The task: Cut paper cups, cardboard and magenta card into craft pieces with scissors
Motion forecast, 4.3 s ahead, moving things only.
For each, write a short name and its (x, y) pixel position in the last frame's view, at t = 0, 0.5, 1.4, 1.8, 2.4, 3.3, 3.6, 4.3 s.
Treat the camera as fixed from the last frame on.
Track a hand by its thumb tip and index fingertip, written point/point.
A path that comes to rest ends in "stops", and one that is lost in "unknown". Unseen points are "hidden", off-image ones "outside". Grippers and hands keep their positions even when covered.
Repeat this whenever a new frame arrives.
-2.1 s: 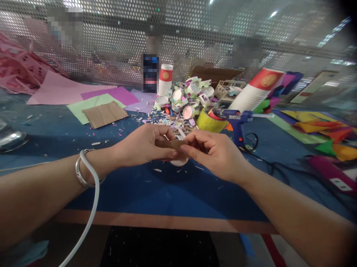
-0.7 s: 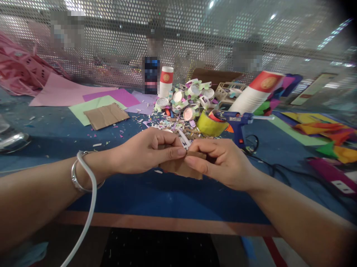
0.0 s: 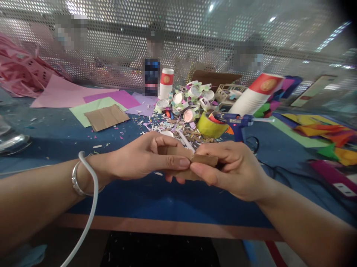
small trimmed cardboard piece: (203, 162) (202, 158) (180, 161) stops
torn cardboard piece: hidden hidden (162, 123) (172, 145) (182, 167) (191, 157) (189, 161) (200, 156)
left hand: (190, 165)/(190, 172) (190, 163)/(186, 165) (164, 125)/(166, 127) (182, 155)/(179, 146) (184, 156)/(179, 164) (187, 147)/(183, 155) (188, 154)/(178, 164) (191, 147)/(184, 164)
right hand: (192, 167)/(207, 179) (190, 167)/(202, 180) (180, 159)/(190, 165) (185, 146)/(186, 140) (182, 160)/(188, 169) (181, 156)/(191, 167) (183, 162)/(194, 172) (186, 158)/(198, 173)

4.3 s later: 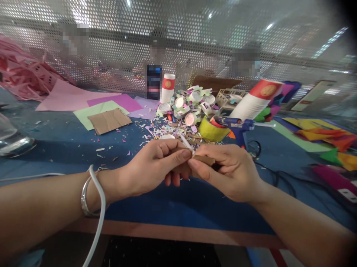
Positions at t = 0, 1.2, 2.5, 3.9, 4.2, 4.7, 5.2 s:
torn cardboard piece: (204, 160) (203, 156) hidden (169, 170) (171, 173) stops
left hand: (195, 151)/(188, 168) (193, 153)/(186, 165) (167, 144)/(160, 149) (167, 155)/(170, 156) (165, 178)/(170, 179) (180, 160)/(182, 154) (183, 166)/(184, 158)
right hand: (190, 162)/(202, 177) (190, 162)/(194, 172) (191, 154)/(185, 153) (200, 141)/(201, 147) (199, 142)/(200, 150) stops

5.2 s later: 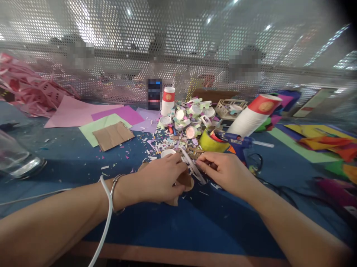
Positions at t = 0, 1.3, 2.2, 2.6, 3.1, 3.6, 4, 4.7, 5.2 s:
small trimmed cardboard piece: (185, 180) (177, 155) (182, 162) (180, 154) (180, 153) (181, 157) stops
red-handled scissors: hidden (210, 173) (199, 167) (204, 163) (196, 160) (193, 158) stops
left hand: (184, 186)/(185, 176) (183, 154)/(182, 155) (184, 161)/(185, 153) (184, 157)/(181, 156) (185, 154)/(178, 155) (187, 157)/(181, 158) (187, 159)/(183, 159) stops
right hand: (198, 162)/(199, 168) (208, 165)/(215, 170) (199, 157)/(202, 163) (202, 152)/(203, 152) (196, 156)/(192, 152) (195, 157)/(192, 159) (196, 158)/(193, 161) (197, 159)/(192, 160) (198, 160)/(193, 161)

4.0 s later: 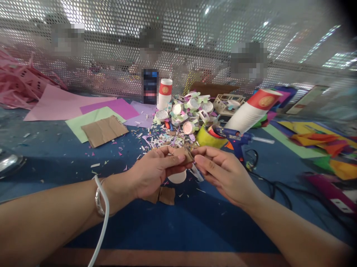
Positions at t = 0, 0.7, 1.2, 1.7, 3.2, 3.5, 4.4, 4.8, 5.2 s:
small trimmed cardboard piece: (181, 156) (181, 152) (181, 154) (180, 154) (182, 155) (184, 158) (178, 158) (183, 170) (177, 177)
left hand: (185, 156)/(181, 157) (187, 155)/(181, 158) (187, 155)/(183, 159) (189, 157)/(187, 161) (191, 156)/(186, 162) (193, 160)/(188, 163) (182, 156)/(181, 155) (181, 163)/(184, 166) (175, 176)/(178, 173)
right hand: (196, 155)/(192, 158) (197, 157)/(191, 157) (198, 157)/(192, 158) (196, 158)/(191, 159) (198, 154)/(196, 160) (198, 156)/(195, 162) (198, 162)/(205, 163) (199, 161)/(202, 159) (192, 171)/(194, 171)

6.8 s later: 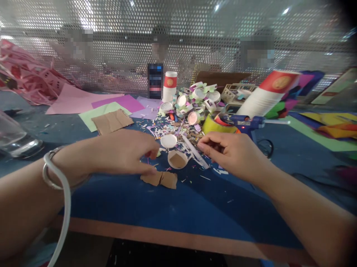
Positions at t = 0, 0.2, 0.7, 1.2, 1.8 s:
torn cardboard piece: (169, 180) (169, 180) (173, 181) (166, 167) (144, 126)
torn cardboard piece: (151, 179) (156, 181) (159, 182) (151, 186) (146, 147)
left hand: (154, 168)/(151, 160) (158, 189)/(154, 179) (166, 193)/(179, 173) (161, 174)/(163, 175) (139, 129)/(138, 130)

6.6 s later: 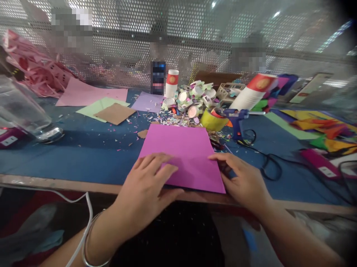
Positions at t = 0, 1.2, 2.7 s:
magenta card sheet: (180, 154) (187, 154) (180, 153)
left hand: (182, 188)/(180, 171) (142, 147)/(154, 143) (165, 177)/(164, 184)
right hand: (215, 167)/(208, 160) (218, 181)/(211, 178) (203, 182)/(202, 186)

